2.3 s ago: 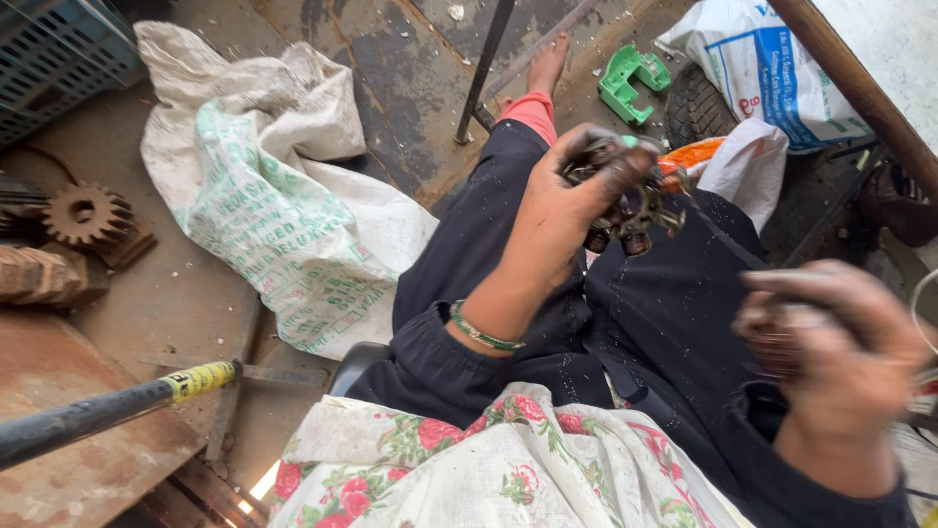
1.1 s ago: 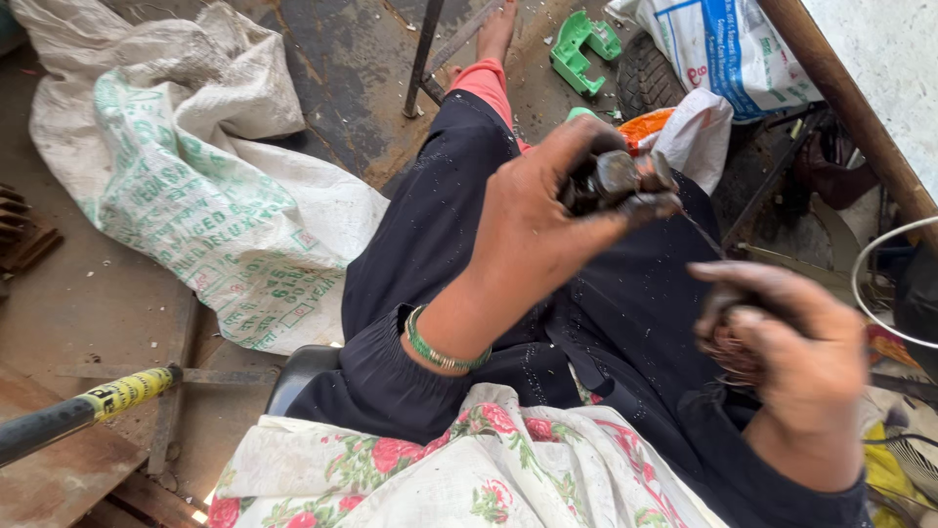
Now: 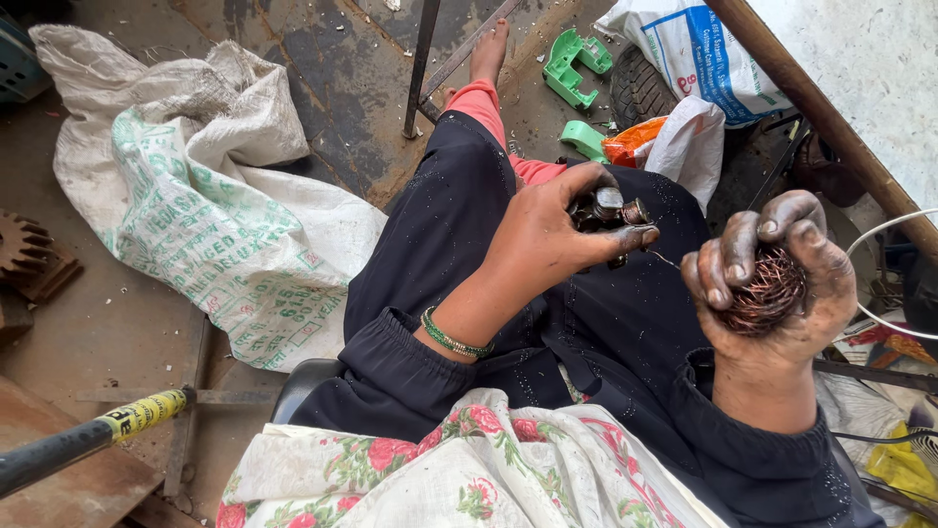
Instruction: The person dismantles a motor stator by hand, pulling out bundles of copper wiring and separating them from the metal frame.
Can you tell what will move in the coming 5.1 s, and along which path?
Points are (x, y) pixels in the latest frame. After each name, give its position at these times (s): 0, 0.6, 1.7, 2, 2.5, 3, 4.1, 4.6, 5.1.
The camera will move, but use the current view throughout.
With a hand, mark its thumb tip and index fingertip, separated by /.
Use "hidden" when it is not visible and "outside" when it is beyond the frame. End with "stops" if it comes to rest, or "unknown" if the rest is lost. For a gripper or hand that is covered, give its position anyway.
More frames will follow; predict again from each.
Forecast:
dark metal motor stator: (607, 217) (565, 177) (559, 167) (561, 174) (565, 177) (564, 194) (548, 200) (560, 196) (569, 193)
ball of copper wire: (762, 287) (699, 280) (669, 253) (674, 234) (630, 269) (646, 226) (622, 281) (619, 286) (607, 293)
left hand: (647, 240)/(610, 202) (610, 194)/(577, 164) (598, 169)/(562, 150) (601, 188)/(558, 169) (602, 192)/(563, 164) (591, 205)/(558, 175) (540, 213)/(548, 175) (564, 208)/(557, 173) (580, 208)/(569, 176)
right hand: (816, 235)/(776, 252) (718, 233)/(677, 211) (660, 296)/(708, 230) (687, 262)/(726, 191) (604, 300)/(654, 250) (613, 244)/(682, 158) (616, 243)/(598, 250) (621, 243)/(609, 243) (610, 248)/(601, 247)

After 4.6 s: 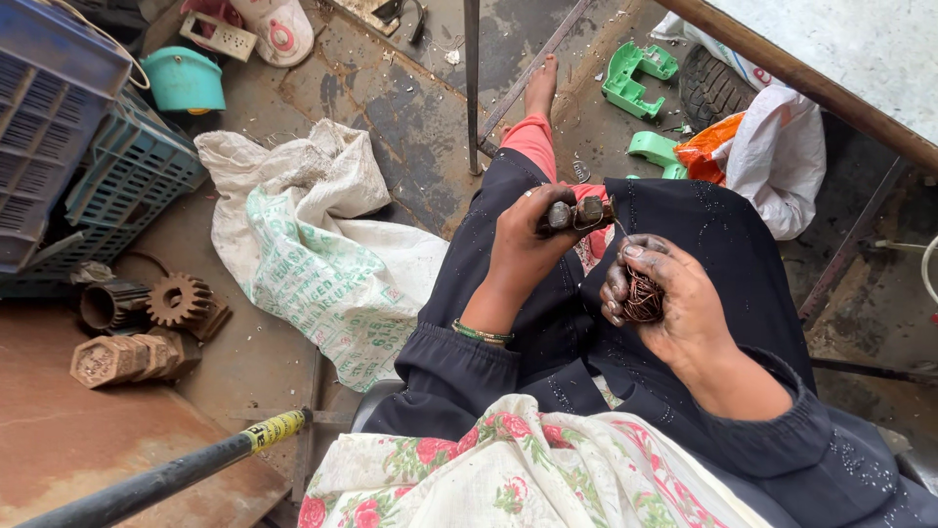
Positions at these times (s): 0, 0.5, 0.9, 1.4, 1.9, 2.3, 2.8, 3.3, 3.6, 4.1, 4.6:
dark metal motor stator: (575, 216) (576, 213) (589, 213) (590, 211) (580, 264) (574, 214) (519, 199) (450, 215) (474, 259) (405, 184) (451, 251)
ball of copper wire: (639, 295) (624, 303) (634, 285) (643, 279) (738, 262) (679, 301) (706, 315) (826, 287) (926, 264) (794, 302) (896, 204)
left hand: (582, 226)/(567, 196) (590, 225)/(572, 198) (601, 225)/(589, 173) (589, 214)/(587, 179) (591, 296)/(601, 243) (578, 227)/(571, 187) (539, 215)/(524, 176) (467, 232)/(455, 179) (460, 290)/(493, 247) (432, 213)/(416, 159) (466, 306)/(480, 252)
right hand: (635, 254)/(624, 254) (620, 259)/(613, 260) (607, 275)/(603, 271) (621, 268)/(617, 267) (695, 238)/(688, 224) (657, 300)/(659, 272) (688, 297)/(696, 276) (735, 266)/(751, 246) (881, 241)/(922, 200) (757, 291)/(764, 261) (837, 220)/(854, 192)

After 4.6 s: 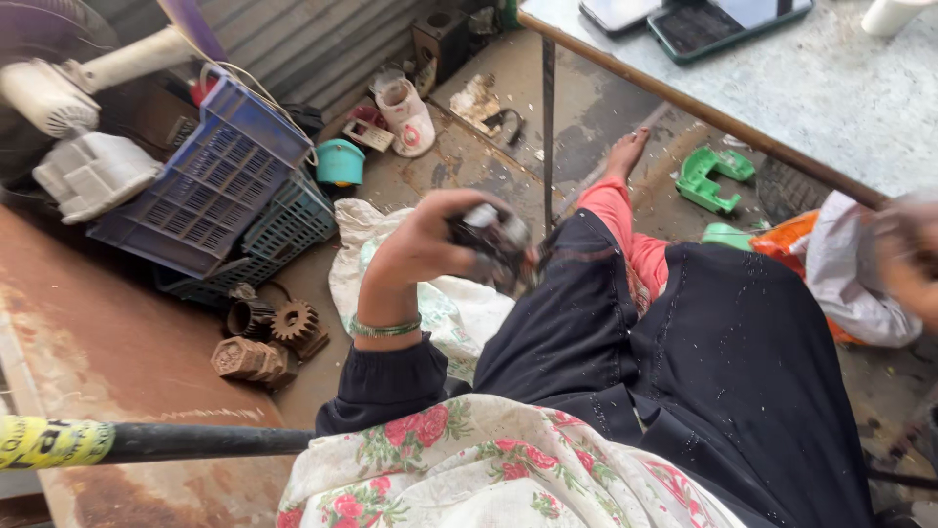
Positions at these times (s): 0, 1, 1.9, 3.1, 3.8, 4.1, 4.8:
dark metal motor stator: (492, 245) (502, 242) (537, 325) (486, 283) (384, 162) (498, 188) (639, 347)
ball of copper wire: (909, 252) outside outside (935, 145) (590, 386) (645, 362) (749, 194)
left hand: (499, 288)/(513, 249) (506, 274)/(522, 229) (541, 366)/(569, 310) (487, 304)/(505, 258) (416, 167)/(378, 134) (509, 205)/(506, 174) (618, 365)/(656, 335)
right hand: (854, 267)/(866, 241) outside (858, 157)/outside (889, 162)/outside (600, 428)/(575, 369) (686, 424)/(671, 327) (758, 224)/(755, 181)

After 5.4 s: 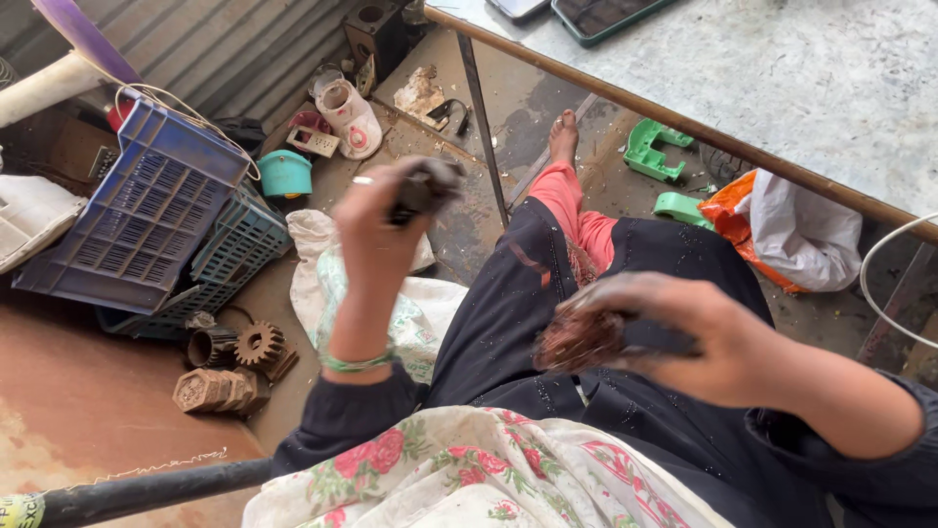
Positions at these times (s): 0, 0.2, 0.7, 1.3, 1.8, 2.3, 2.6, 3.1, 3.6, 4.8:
dark metal motor stator: (425, 189) (518, 227) (578, 332) (484, 243) (593, 305) (549, 298) (544, 278) (545, 271) (577, 310) (476, 297)
ball of copper wire: (580, 339) (672, 231) (657, 179) (568, 322) (607, 235) (573, 266) (593, 291) (654, 296) (679, 254) (598, 270)
left hand: (441, 197)/(425, 163) (511, 242)/(521, 204) (561, 347)/(598, 312) (477, 258)/(491, 214) (568, 321)/(605, 293) (551, 323)/(572, 278) (562, 311)/(563, 268) (563, 285)/(558, 251) (578, 337)/(585, 287) (474, 312)/(485, 287)
right hand: (624, 363)/(583, 307) (690, 278)/(685, 203) (670, 216)/(689, 156) (607, 344)/(569, 291) (628, 250)/(627, 203) (592, 284)/(560, 251) (596, 355)/(563, 270) (640, 325)/(623, 282) (652, 276)/(651, 236) (584, 281)/(576, 257)

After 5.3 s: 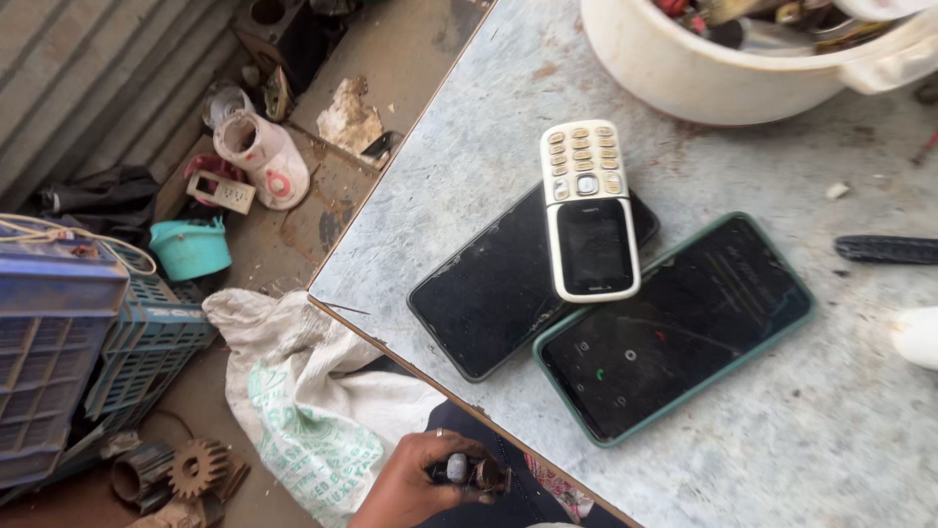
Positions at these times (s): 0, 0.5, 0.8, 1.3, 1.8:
dark metal motor stator: (472, 472) (433, 475) (431, 458) (429, 428) (506, 507)
ball of copper wire: hidden hidden hidden (554, 476) (606, 526)
left hand: (477, 495)/(485, 454) (442, 489)/(447, 461) (435, 473)/(426, 412) (446, 451)/(434, 415) outside/(523, 483)
right hand: (576, 463)/(573, 429) (562, 464)/(558, 425) (561, 467)/(555, 426) (576, 485)/(559, 436) outside/(584, 475)

